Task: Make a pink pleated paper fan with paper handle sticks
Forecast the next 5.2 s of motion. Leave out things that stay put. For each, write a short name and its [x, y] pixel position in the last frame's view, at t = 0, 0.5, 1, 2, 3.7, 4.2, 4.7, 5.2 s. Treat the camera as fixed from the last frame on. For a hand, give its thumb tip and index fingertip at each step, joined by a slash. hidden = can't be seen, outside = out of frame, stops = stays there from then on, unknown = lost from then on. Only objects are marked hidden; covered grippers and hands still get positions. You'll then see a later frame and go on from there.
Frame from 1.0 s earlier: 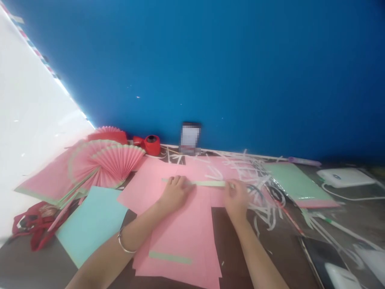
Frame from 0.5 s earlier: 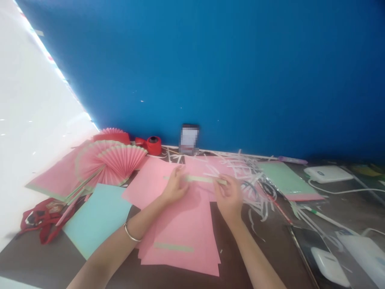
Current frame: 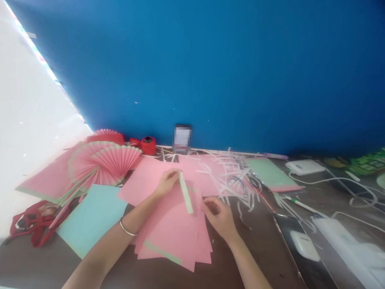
pale green paper strip with tape backing: [186, 193] [182, 201] [182, 189] stops
black and yellow utility knife: hidden hidden hidden [57, 185] hidden [42, 180] outside [177, 193]
pink sheet with green border: [48, 178] [48, 178] [48, 178] [85, 176] hidden [69, 186] stops
left hand: [181, 174]/[183, 174] [177, 202]/[179, 185] [146, 197]/[150, 182] [84, 203]/[92, 193] unknown
right hand: [204, 203]/[204, 205] [225, 193]/[223, 190] [213, 198]/[211, 195] [204, 203]/[203, 200] [201, 206]/[199, 205] [202, 206]/[199, 205] [202, 207]/[199, 205] [195, 209]/[185, 201]

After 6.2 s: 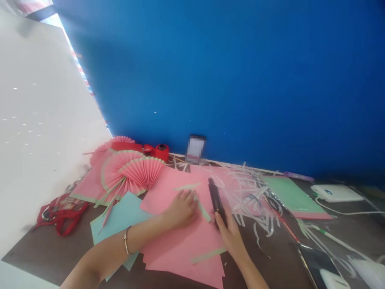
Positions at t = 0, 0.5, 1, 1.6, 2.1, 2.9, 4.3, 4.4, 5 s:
pale green paper strip with tape backing: [203, 210] [199, 222] [237, 257] stops
black and yellow utility knife: [217, 202] [212, 186] [247, 222] [249, 247] [246, 247] [244, 247] [255, 254] [246, 252] [245, 253]
pink paper sheet: [186, 239] [184, 247] [189, 244] [188, 247] stops
left hand: [197, 215]/[198, 203] [192, 231]/[196, 214] [231, 269]/[233, 242] [224, 252]/[229, 234] [224, 251]/[228, 233] [223, 249]/[224, 228] [213, 236]/[214, 236] stops
right hand: [215, 211]/[214, 207] [208, 192]/[208, 190] [250, 232]/[246, 224] [253, 259]/[250, 249] [249, 256]/[246, 247] [247, 253]/[243, 244] [258, 263]/[255, 249] [252, 262]/[248, 247] [248, 261]/[243, 248]

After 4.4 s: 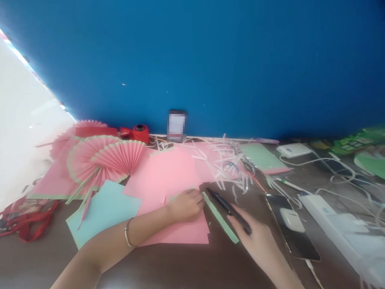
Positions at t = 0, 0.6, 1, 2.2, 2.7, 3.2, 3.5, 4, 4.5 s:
black and yellow utility knife: [229, 210] [227, 211] [227, 211] [230, 215] [233, 218] [237, 223] [239, 226] [243, 230] [246, 234]
right hand: [233, 216]/[230, 206] [230, 216]/[226, 207] [231, 216]/[226, 207] [233, 220]/[228, 210] [237, 224]/[230, 216] [240, 228]/[233, 220] [242, 231]/[236, 222] [246, 236]/[239, 224] [249, 239]/[241, 227]

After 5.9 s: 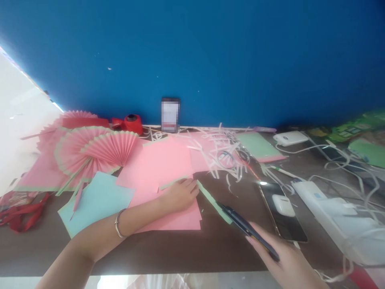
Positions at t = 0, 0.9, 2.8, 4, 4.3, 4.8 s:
pale green paper strip with tape backing: [214, 202] [214, 202] [214, 202] [210, 203] [210, 203] [194, 193]
black and yellow utility knife: [250, 230] [252, 234] [274, 230] [252, 190] stops
left hand: [191, 193]/[196, 188] [192, 194]/[197, 188] [193, 190]/[195, 186] [190, 186]/[190, 186] [186, 181]/[189, 178] [188, 170]/[190, 174]
right hand: [250, 239]/[245, 224] [252, 243]/[247, 226] [276, 240]/[275, 232] [201, 183]/[204, 184] [203, 182]/[202, 182] [190, 170]/[190, 174]

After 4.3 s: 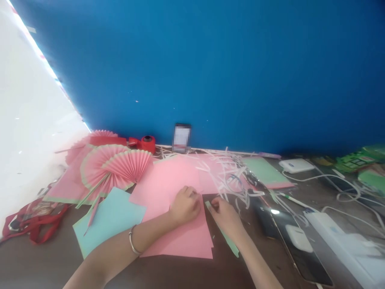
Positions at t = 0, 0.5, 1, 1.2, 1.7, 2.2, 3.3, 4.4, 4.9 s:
pale green paper strip with tape backing: [221, 229] [207, 217] [202, 206] [204, 214] [205, 213] [209, 222] [209, 215] [197, 188] [193, 187]
left hand: [196, 203]/[199, 200] [199, 192]/[200, 196] [198, 190]/[197, 199] [198, 191]/[195, 199] [198, 191]/[194, 200] [201, 197]/[196, 207] [198, 191]/[194, 200] [185, 178]/[187, 186] [185, 178]/[187, 187]
right hand: [212, 206]/[212, 206] [201, 193]/[201, 196] [203, 195]/[197, 194] [199, 200]/[198, 200] [203, 194]/[200, 197] [203, 197]/[202, 198] [203, 196]/[202, 198] [219, 189]/[221, 199] [223, 189]/[224, 181]

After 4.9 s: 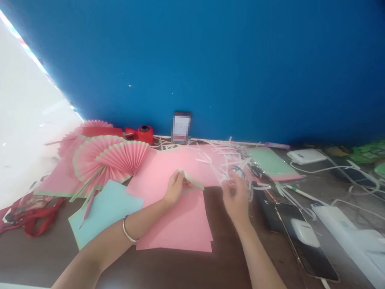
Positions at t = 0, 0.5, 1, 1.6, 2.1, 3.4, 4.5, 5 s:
pale green paper strip with tape backing: [192, 181] [200, 177] [202, 180] [188, 171] [197, 178] [194, 173] [185, 187] hidden
left hand: [184, 170]/[186, 179] [202, 186]/[200, 187] [200, 186]/[200, 191] [190, 174]/[189, 178] [197, 185]/[198, 183] [195, 184]/[200, 179] [194, 192]/[198, 191] [195, 189]/[198, 193]
right hand: [225, 182]/[227, 173] [203, 187]/[201, 190] [203, 189]/[202, 192] [227, 182]/[226, 182] [200, 192]/[198, 193] [204, 188]/[203, 182] [206, 193]/[200, 189] [206, 194]/[200, 191]

